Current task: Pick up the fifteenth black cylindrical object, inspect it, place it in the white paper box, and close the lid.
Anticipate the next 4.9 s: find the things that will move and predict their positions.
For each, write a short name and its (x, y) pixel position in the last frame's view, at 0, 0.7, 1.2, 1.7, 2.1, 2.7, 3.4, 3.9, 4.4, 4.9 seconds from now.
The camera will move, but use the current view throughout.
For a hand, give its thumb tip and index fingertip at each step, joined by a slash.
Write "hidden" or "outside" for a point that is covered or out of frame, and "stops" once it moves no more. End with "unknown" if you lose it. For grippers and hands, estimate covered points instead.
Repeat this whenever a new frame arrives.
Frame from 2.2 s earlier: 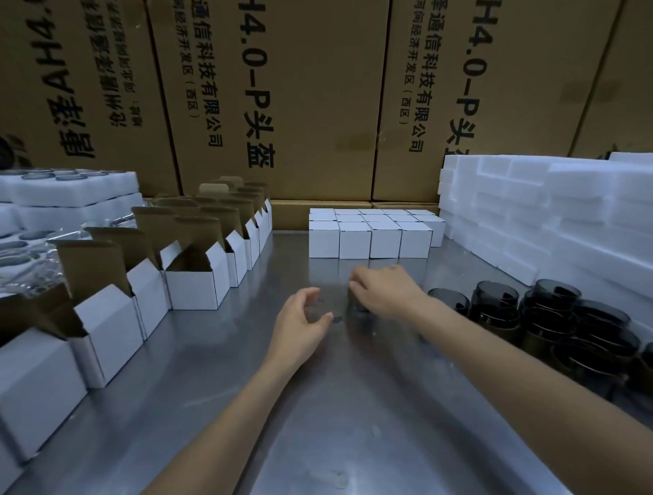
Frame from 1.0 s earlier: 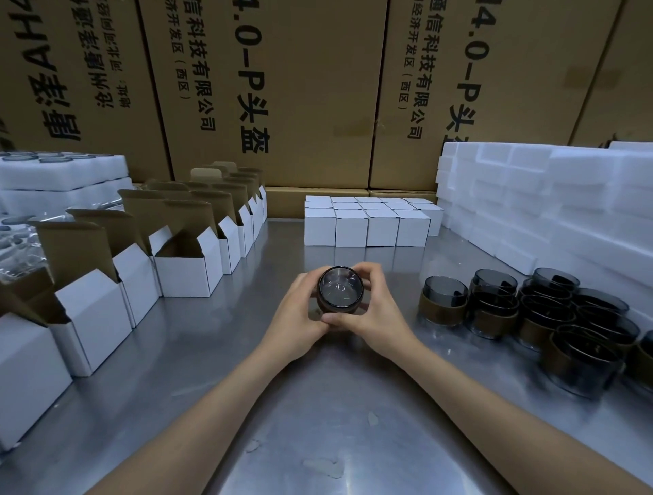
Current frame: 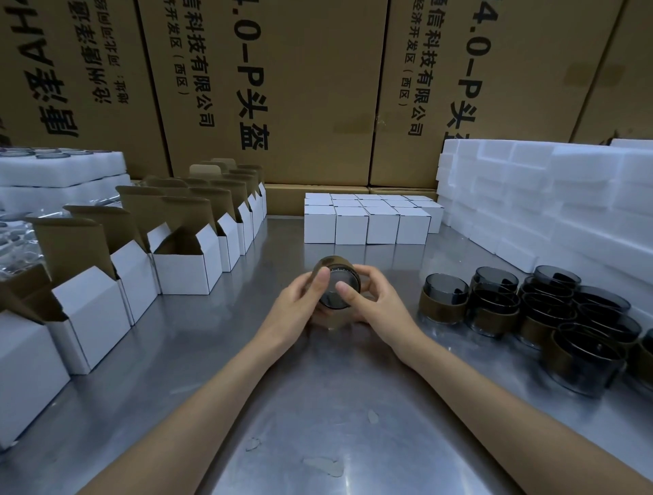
black glass cup with brown band: (336, 283) (337, 275) (337, 276) (340, 276) (343, 280) (349, 276) (342, 276) (331, 288) (334, 301) (341, 311)
left hand: (329, 271)/(338, 279) (338, 303)/(318, 246) (339, 303)/(321, 257) (344, 301)/(328, 258) (353, 307)/(334, 251) (358, 309)/(330, 248) (342, 304)/(324, 249) (318, 310)/(321, 268) (301, 319)/(338, 282) (260, 277)/(260, 244)
right hand: (335, 288)/(342, 268) (334, 296)/(350, 254) (348, 273)/(333, 282) (354, 269)/(334, 274) (339, 286)/(348, 274) (341, 284)/(351, 273) (334, 297)/(355, 259) (339, 310)/(337, 269) (360, 319)/(343, 289) (369, 300)/(349, 284)

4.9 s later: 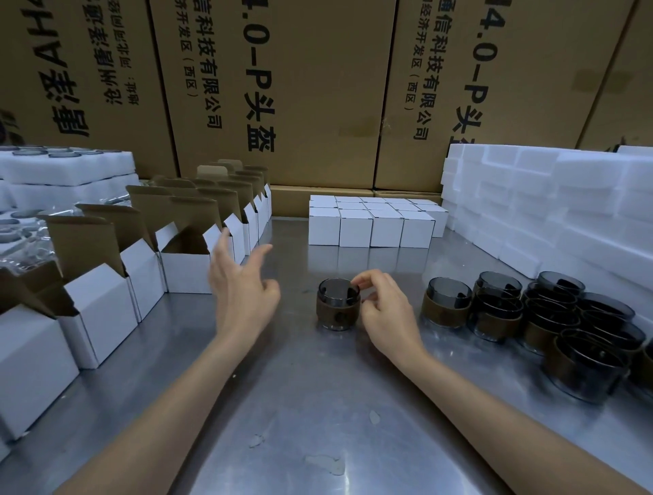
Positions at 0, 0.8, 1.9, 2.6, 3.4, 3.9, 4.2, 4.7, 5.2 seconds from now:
black glass cup with brown band: (338, 304) (338, 304) (338, 304) (338, 304) (338, 304) (344, 285) (346, 257) (350, 274) hidden
small white paper box: (190, 263) (303, 255) (347, 276) (349, 281) (350, 282) (351, 284) (351, 289) (350, 292) (352, 296)
left hand: (265, 277)/(265, 245) (348, 260)/(330, 245) (309, 253)/(323, 261) (312, 267)/(331, 261) (336, 270)/(334, 256) (318, 257)/(331, 249) (315, 256)/(326, 240) (300, 245)/(311, 233) (336, 266)/(338, 255)
right hand: (372, 302)/(353, 286) (369, 288)/(354, 290) (365, 249)/(362, 263) (379, 265)/(361, 245) (351, 257)/(354, 256) (337, 279)/(347, 283) (352, 261)/(352, 254) (400, 243)/(388, 234) (365, 262)/(363, 256)

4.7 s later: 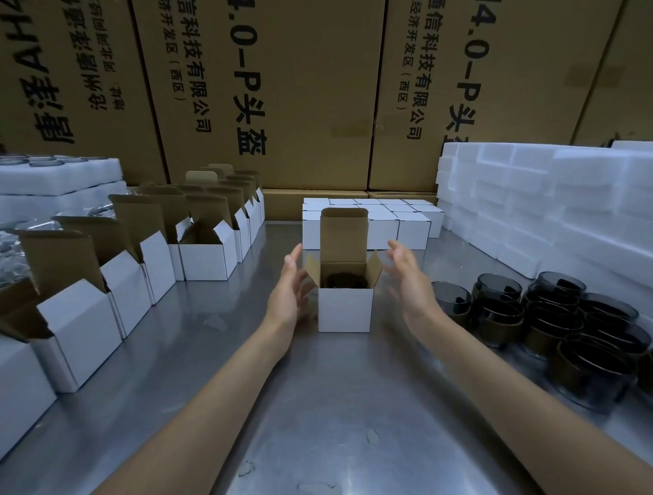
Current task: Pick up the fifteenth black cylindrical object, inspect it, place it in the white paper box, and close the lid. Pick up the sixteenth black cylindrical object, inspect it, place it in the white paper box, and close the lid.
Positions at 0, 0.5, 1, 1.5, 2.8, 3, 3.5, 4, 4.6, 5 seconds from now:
small white paper box: (345, 299) (347, 304) (348, 303) (348, 303) (384, 272) (435, 260) (455, 240) (440, 232) stops
left hand: (292, 253)/(303, 239) (329, 273)/(331, 262) (339, 279)/(335, 269) (339, 277)/(332, 267) (302, 249)/(315, 256) (307, 245)/(311, 246) (311, 240)/(297, 229) (309, 236)/(312, 227) (298, 227)/(288, 222) (297, 249)/(306, 245)
right hand: (395, 248)/(383, 237) (359, 268)/(358, 262) (363, 267)/(354, 266) (361, 270)/(357, 266) (371, 258)/(383, 248) (426, 249)/(434, 246) (445, 227)/(464, 223) (444, 228)/(444, 216) (445, 227)/(449, 226) (471, 247)/(477, 252)

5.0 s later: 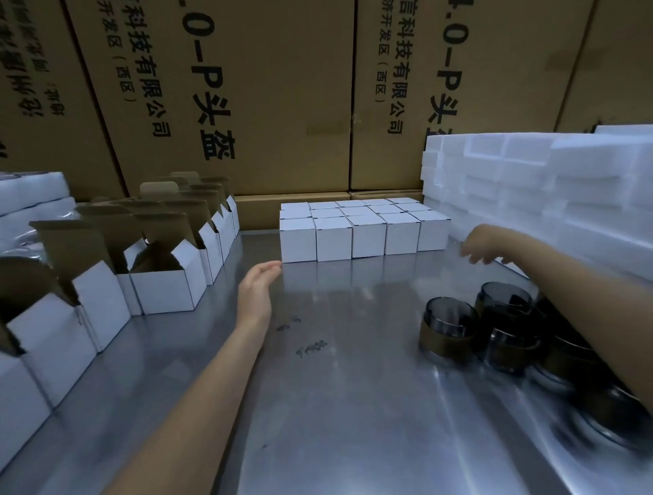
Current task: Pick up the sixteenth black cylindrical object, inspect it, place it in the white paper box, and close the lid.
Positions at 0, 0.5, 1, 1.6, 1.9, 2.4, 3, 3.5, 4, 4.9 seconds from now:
black glass cup with brown band: (448, 330) (449, 333) (309, 337) (320, 350) (315, 354) (319, 358) (316, 349) (315, 346) (317, 352) (317, 374)
left hand: (274, 268)/(284, 263) (268, 317)/(283, 315) (290, 337)/(286, 311) (332, 383)/(314, 315) (331, 371)/(317, 317) (322, 366)/(318, 313) (329, 341)/(307, 310) (323, 346)/(304, 301) (333, 358)/(300, 283) (336, 356)/(314, 299)
right hand: (469, 251)/(476, 257) (420, 274)/(441, 283) (324, 323)/(310, 279) (314, 356)/(330, 303) (312, 367)/(317, 318) (322, 370)/(327, 311) (330, 319)/(322, 307) (324, 349)/(327, 299) (323, 348)/(329, 290) (314, 355)/(327, 292)

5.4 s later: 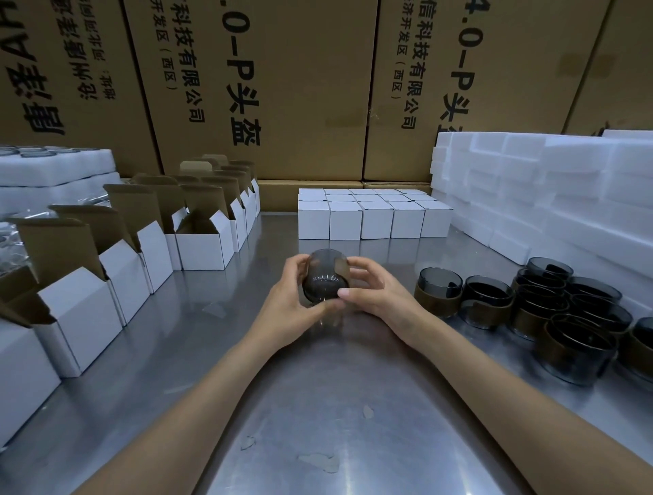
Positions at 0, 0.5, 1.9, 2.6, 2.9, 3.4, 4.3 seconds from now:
black glass cup with brown band: (326, 276) (329, 274) (322, 297) (329, 300) stops
small white paper box: (204, 243) (204, 243) (204, 243) (209, 229) (250, 251) (329, 262) (338, 284)
left hand: (345, 302)/(316, 259) (344, 292)/(314, 263) (297, 307)/(317, 275) (235, 251)/(207, 228) (270, 248)/(263, 241) (337, 261)/(339, 257) (300, 261)/(311, 251)
right hand: (338, 295)/(337, 264) (339, 283)/(337, 259) (312, 322)/(320, 292) (350, 269)/(344, 275) (345, 272)/(339, 277) (356, 266)/(353, 287) (369, 261)/(367, 245)

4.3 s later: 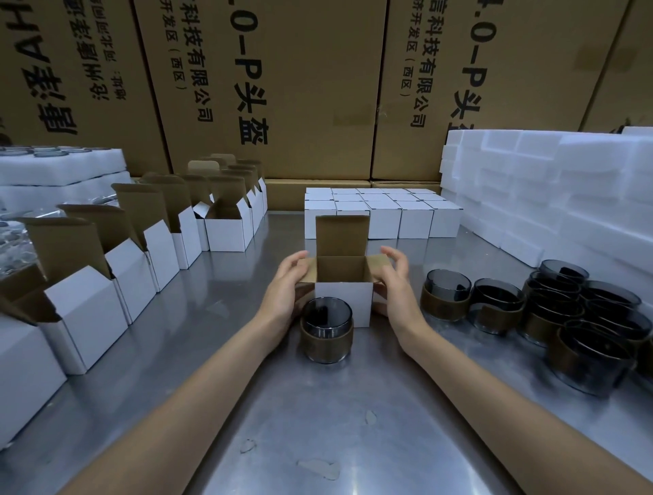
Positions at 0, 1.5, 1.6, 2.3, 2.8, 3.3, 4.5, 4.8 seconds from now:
black glass cup with brown band: (326, 330) (326, 330) (326, 330) (320, 323) (340, 288) (349, 250) hidden hidden
small white paper box: (342, 286) (338, 288) (337, 285) (331, 270) (320, 281) (336, 290) (338, 295) (338, 295)
left hand: (305, 261)/(316, 251) (319, 261)/(327, 239) (318, 257)/(322, 232) (312, 269)/(307, 238) (319, 271)/(305, 243) (319, 277)/(313, 245) (325, 265)/(326, 250) (321, 267)/(326, 260)
right hand: (375, 263)/(373, 246) (367, 255)/(360, 250) (345, 277)/(349, 281) (319, 315)/(327, 315) (355, 264)/(348, 272) (359, 250)/(352, 252) (356, 264)/(358, 250) (359, 268)/(357, 261)

